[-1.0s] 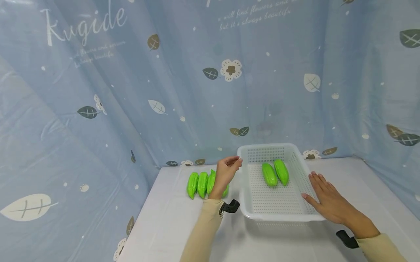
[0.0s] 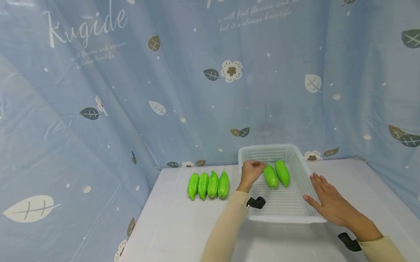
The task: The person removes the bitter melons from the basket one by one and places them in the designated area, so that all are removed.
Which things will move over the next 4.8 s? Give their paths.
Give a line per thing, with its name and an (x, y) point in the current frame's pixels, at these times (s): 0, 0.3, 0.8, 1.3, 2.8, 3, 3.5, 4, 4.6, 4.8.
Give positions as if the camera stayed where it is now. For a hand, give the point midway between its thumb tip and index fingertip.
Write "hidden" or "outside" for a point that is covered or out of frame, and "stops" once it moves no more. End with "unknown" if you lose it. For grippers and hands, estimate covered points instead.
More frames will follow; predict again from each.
green bitter melon: (271, 176) (271, 176) (271, 177) (272, 176) (272, 176) (273, 176) (274, 173) (272, 171) (266, 167) (263, 166)
left hand: (264, 165) (268, 168) (271, 175) (270, 176) (270, 179) (270, 178) (273, 177) (271, 173) (262, 168) (259, 168)

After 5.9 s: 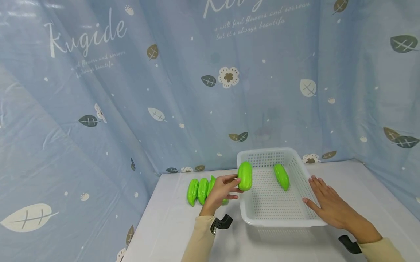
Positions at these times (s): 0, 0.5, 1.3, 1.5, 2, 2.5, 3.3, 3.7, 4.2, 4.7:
green bitter melon: (245, 176) (235, 179) (214, 187) (210, 190) (198, 200) (195, 208) (196, 215) stops
left hand: (239, 178) (229, 182) (207, 190) (202, 194) (191, 204) (187, 213) (188, 219) (188, 219) (181, 213) (187, 186)

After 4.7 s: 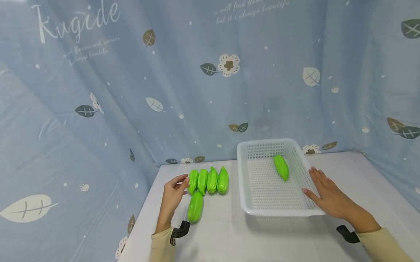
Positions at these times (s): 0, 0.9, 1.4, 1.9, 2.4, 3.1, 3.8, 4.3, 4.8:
left hand: (186, 178) (233, 145) (256, 147) (266, 152) (271, 159) (275, 163) (277, 166) (278, 168) (281, 171)

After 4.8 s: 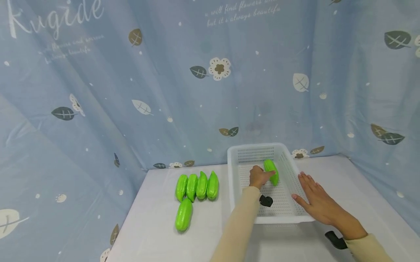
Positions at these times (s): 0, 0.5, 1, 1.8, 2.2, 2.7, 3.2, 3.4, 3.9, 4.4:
green bitter melon: (272, 172) (271, 172) (271, 171) (274, 169) (274, 170) (263, 171) (250, 174) (246, 177) (235, 179) (221, 183)
left hand: (271, 175) (271, 176) (269, 173) (275, 171) (272, 172) (260, 173) (244, 177) (241, 179) (229, 182) (214, 187)

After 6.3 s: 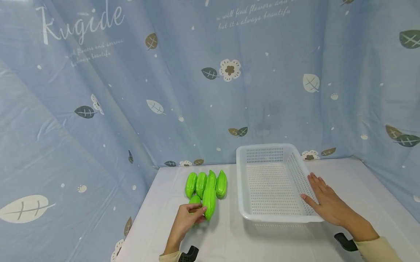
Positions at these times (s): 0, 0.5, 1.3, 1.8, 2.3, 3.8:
green bitter melon: (209, 203) (208, 209) (207, 212) (207, 214) stops
left hand: (204, 208) (203, 215) (202, 220) (202, 221) (202, 221) (187, 208)

